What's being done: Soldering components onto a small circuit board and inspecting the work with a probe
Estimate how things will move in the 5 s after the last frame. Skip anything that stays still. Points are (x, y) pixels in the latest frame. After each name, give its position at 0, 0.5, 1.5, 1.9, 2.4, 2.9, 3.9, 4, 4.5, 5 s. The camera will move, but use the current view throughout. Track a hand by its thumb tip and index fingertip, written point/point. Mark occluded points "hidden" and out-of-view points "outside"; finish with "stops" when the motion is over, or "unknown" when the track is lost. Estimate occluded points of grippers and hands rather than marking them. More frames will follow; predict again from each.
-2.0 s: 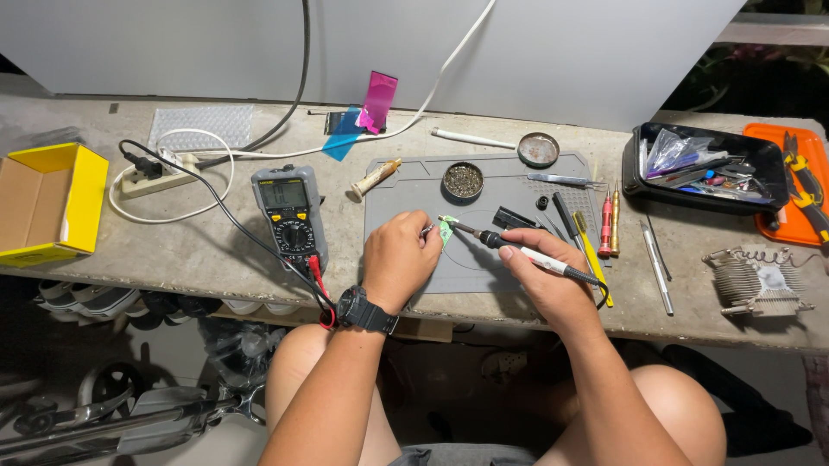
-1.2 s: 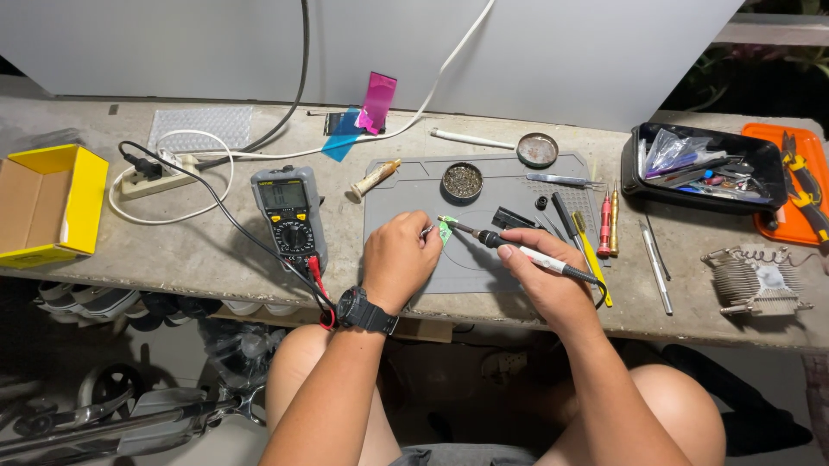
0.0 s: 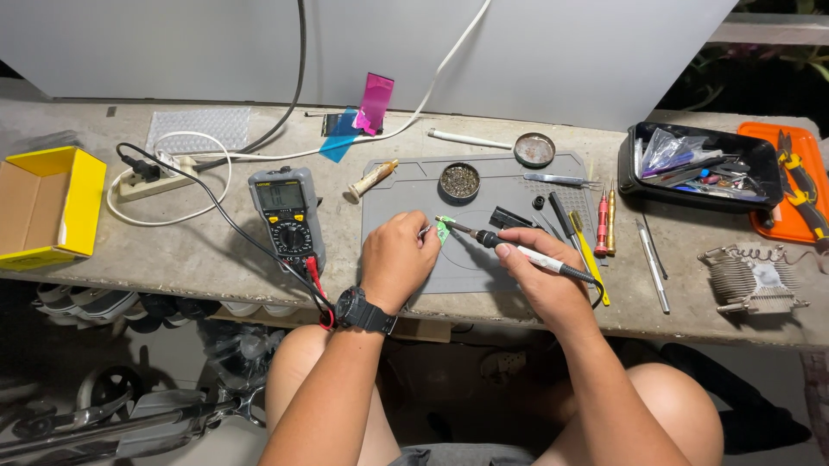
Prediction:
small bundle of silver solder wire: (424, 230) (424, 230) (419, 218) (421, 217) (423, 218) (423, 217) (418, 214) (417, 215) (404, 217) (391, 219)
left hand: (430, 231)/(422, 241) (431, 232)/(422, 241) (430, 218)/(422, 225) (432, 219)/(425, 225) (435, 220)/(427, 226) (434, 220)/(428, 227) (431, 217)/(426, 222) (431, 215)/(426, 221) (390, 222)/(405, 204) (438, 245)/(425, 241)

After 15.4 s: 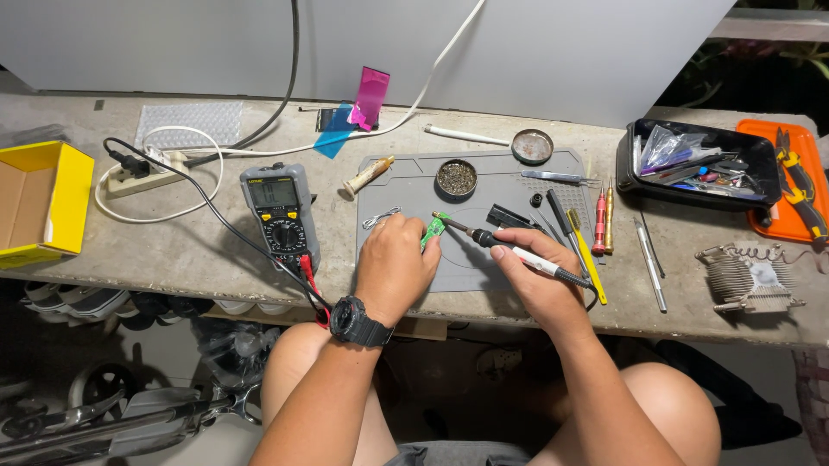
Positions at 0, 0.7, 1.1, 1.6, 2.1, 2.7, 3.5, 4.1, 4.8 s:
white and black soldering iron: (512, 250) (512, 249) (512, 249) (511, 250) (512, 250) (513, 251) (538, 251) stops
small green circuit board: (433, 230) (432, 230) (433, 230) (434, 230) (433, 230) (433, 230) (439, 237) (444, 239) (445, 250)
left hand: (434, 243)/(420, 239) (433, 244)/(420, 241) (434, 243)/(420, 240) (434, 242)/(420, 240) (434, 243)/(420, 241) (434, 243)/(420, 241) (432, 249)/(426, 237) (432, 251)/(431, 239) (436, 255)/(439, 253)
right hand: (496, 253)/(498, 237) (499, 253)/(501, 239) (498, 252)/(500, 238) (495, 253)/(497, 237) (496, 251)/(497, 237) (499, 250)/(500, 237) (520, 243)/(523, 234) (527, 244)/(528, 237) (527, 244)/(529, 238)

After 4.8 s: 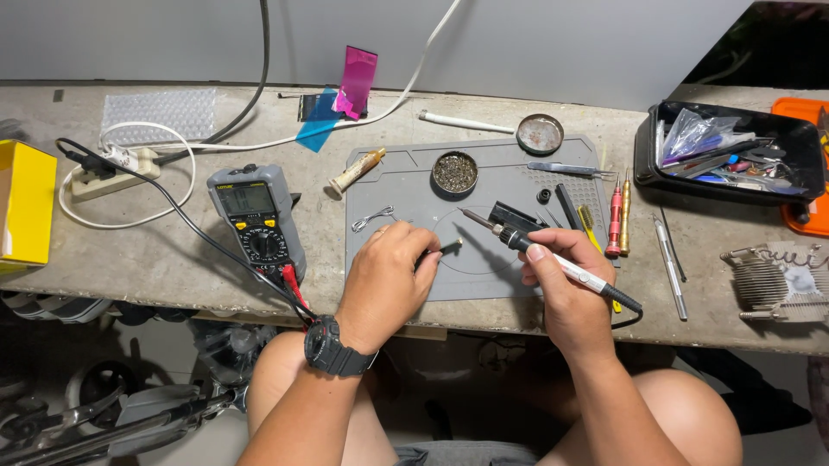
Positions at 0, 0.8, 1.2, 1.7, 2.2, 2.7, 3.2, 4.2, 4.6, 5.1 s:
white and black soldering iron: (547, 255) (547, 256) (548, 255) (550, 256) (549, 254) (551, 254) (582, 245) outside outside outside
small green circuit board: (442, 250) (435, 243) (434, 236) (431, 234) (434, 233) (433, 228) (434, 211) (525, 247) (566, 263) (555, 254)
left hand: (432, 255)/(435, 253) (424, 263)/(415, 244) (421, 249)/(420, 247) (409, 235)/(414, 242) (410, 232)/(419, 238) (410, 230)/(419, 235) (412, 220)/(425, 227) (544, 248)/(550, 248) (545, 264)/(546, 255) (523, 259)/(528, 246)
right hand: (532, 245)/(533, 236) (530, 245)/(532, 237) (532, 245)/(533, 236) (534, 245)/(536, 236) (535, 243)/(536, 235) (537, 241)/(536, 234) (552, 236)/(564, 217) outside outside outside

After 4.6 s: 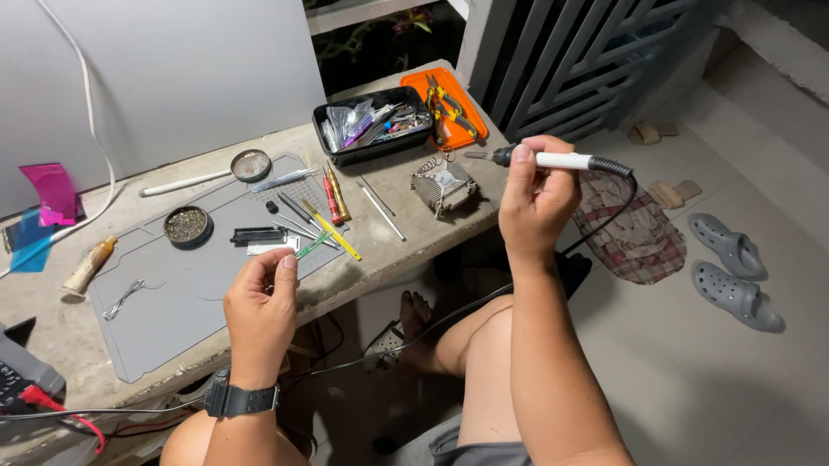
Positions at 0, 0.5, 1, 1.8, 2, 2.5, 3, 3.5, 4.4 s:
white and black soldering iron: (544, 159) (494, 139) (462, 144) stops
small green circuit board: (306, 250) (301, 248) (290, 255) (278, 249) (268, 254) (247, 264) (256, 261) (268, 265) (256, 262)
left hand: (287, 259)/(289, 252) (275, 264)/(278, 253) (263, 271)/(266, 257) (258, 273)/(257, 258) (246, 280)/(244, 268) (229, 294)/(220, 278) (253, 297)/(233, 285) (260, 302)/(242, 286) (251, 291)/(231, 274)
right hand: (529, 149)/(525, 148) (478, 134)/(480, 134) (448, 145)/(455, 135) (327, 269)/(329, 280) (276, 286)/(262, 283) (243, 283)/(246, 296) (260, 270)/(259, 284) (274, 267)/(275, 282) (265, 262)/(265, 279)

